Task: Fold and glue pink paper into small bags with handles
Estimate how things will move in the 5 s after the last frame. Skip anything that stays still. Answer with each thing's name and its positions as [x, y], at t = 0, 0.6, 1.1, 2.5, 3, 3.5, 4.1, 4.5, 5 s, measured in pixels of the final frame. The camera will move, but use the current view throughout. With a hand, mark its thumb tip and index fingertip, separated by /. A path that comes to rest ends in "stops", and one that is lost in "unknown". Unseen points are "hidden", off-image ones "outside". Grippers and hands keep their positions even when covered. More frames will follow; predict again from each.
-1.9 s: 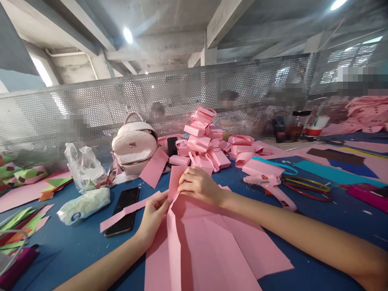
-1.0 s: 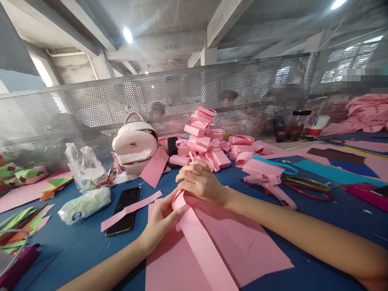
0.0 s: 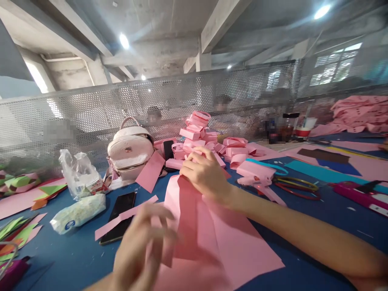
creased pink paper sheet: [187, 217] [149, 181] [165, 176] [180, 167] [179, 193] [175, 201] [176, 204] [178, 197] [185, 205]
left hand: [167, 237]/[178, 230] [175, 168]/[175, 164] [167, 166]/[167, 162] [172, 185]/[172, 197] [176, 198]/[179, 182] [175, 216]/[177, 199] [177, 218]/[169, 190] [176, 209]/[153, 185] [176, 211]/[178, 200]
right hand: [186, 165]/[183, 177] [179, 162]/[175, 168] [179, 169]/[166, 164] [183, 193]/[180, 189] [186, 203]/[187, 208] [188, 224]/[192, 222] [184, 224]/[192, 221] [177, 215]/[180, 213] [177, 211]/[181, 211]

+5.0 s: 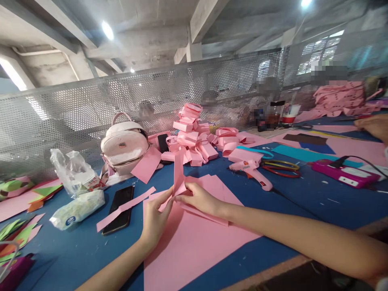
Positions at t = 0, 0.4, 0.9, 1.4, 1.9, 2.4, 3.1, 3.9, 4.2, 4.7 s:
creased pink paper sheet: [181, 191] [181, 193] [184, 196] [186, 201] [187, 202] [187, 200] [191, 203] [193, 205] stops
left hand: [173, 197]/[174, 188] [174, 197]/[176, 187] [173, 198]/[178, 188] [174, 197]/[176, 190] [175, 198]/[177, 192] [173, 195]/[176, 190] [175, 201]/[180, 196] stops
right hand: [173, 196]/[178, 197] [174, 196]/[180, 197] [175, 195]/[173, 195] [174, 193]/[175, 204] [175, 193]/[180, 204] [180, 185]/[179, 196] [181, 193]/[184, 192] [179, 193]/[179, 196] [178, 196]/[181, 195] [176, 193]/[176, 194]

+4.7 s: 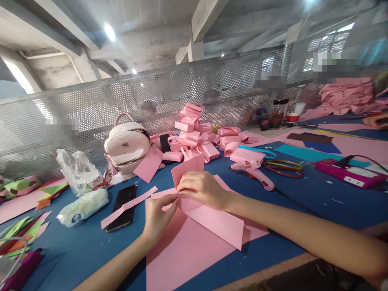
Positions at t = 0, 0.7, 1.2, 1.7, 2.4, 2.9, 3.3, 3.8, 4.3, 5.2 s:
creased pink paper sheet: [196, 205] [196, 204] [197, 203] [196, 206] [201, 210] [201, 211] [201, 211] [197, 205] [193, 201] [190, 199]
left hand: [177, 199]/[184, 197] [176, 190]/[178, 186] [177, 193]/[176, 186] [180, 197]/[179, 197] [181, 200]/[180, 203] [182, 203]/[182, 206] [183, 202]/[183, 205] [180, 199]/[180, 192] [177, 196]/[180, 195] [181, 206]/[181, 206]
right hand: [178, 193]/[178, 193] [179, 182]/[184, 183] [181, 184]/[183, 187] [181, 189]/[182, 194] [182, 201]/[185, 201] [183, 196]/[185, 198] [182, 197]/[183, 201] [181, 189]/[180, 192] [182, 186]/[183, 188] [181, 194]/[184, 198]

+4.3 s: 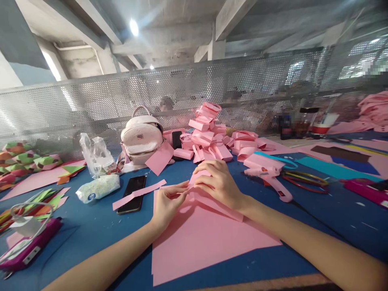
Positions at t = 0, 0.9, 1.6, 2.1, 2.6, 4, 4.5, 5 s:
creased pink paper sheet: [205, 198] [201, 196] [201, 197] [202, 186] [203, 191] [220, 212] [228, 223] [196, 212]
left hand: [188, 191]/[191, 191] [192, 201]/[191, 201] [196, 204]/[184, 212] [187, 194]/[181, 204] [185, 194]/[181, 203] [187, 194]/[193, 190] [204, 191]/[205, 199] [195, 186]/[198, 188]
right hand: [195, 182]/[196, 184] [193, 190]/[196, 193] [192, 199]/[195, 200] [206, 165]/[203, 163] [201, 189]/[197, 192] unknown

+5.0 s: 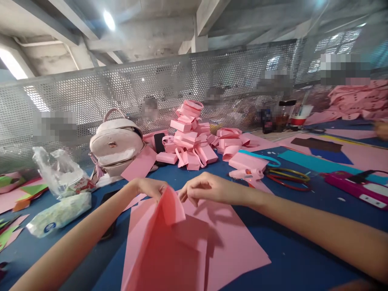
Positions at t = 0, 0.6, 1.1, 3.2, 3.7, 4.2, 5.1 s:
creased pink paper sheet: [170, 238] [171, 250] [161, 223] [168, 215] [161, 219] [166, 222] [169, 219]
left hand: [173, 200]/[179, 200] [180, 203]/[178, 206] outside unknown
right hand: [187, 195]/[195, 209] [179, 221]/[185, 221] [189, 212]/[196, 220] [194, 222]/[195, 224] [194, 217]/[197, 223] [195, 226]/[195, 228] [189, 204]/[187, 209]

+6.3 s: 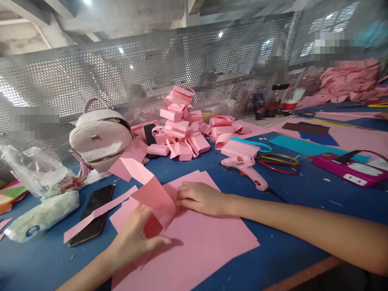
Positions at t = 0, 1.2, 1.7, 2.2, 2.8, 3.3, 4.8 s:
creased pink paper sheet: [155, 206] [149, 199] [148, 199] [144, 204] [162, 208] [152, 215] [201, 216]
left hand: [167, 227]/[164, 215] [159, 209]/[156, 214] [157, 216]/[159, 209] [154, 228]/[156, 229] [168, 266]/[172, 252] [160, 252]/[170, 254] [183, 191]/[179, 197]
right hand: [178, 205]/[179, 209] [175, 214]/[166, 216] [174, 211]/[166, 210] [173, 208]/[168, 209] [176, 187]/[169, 187] [140, 206]/[119, 182] [224, 289]/outside

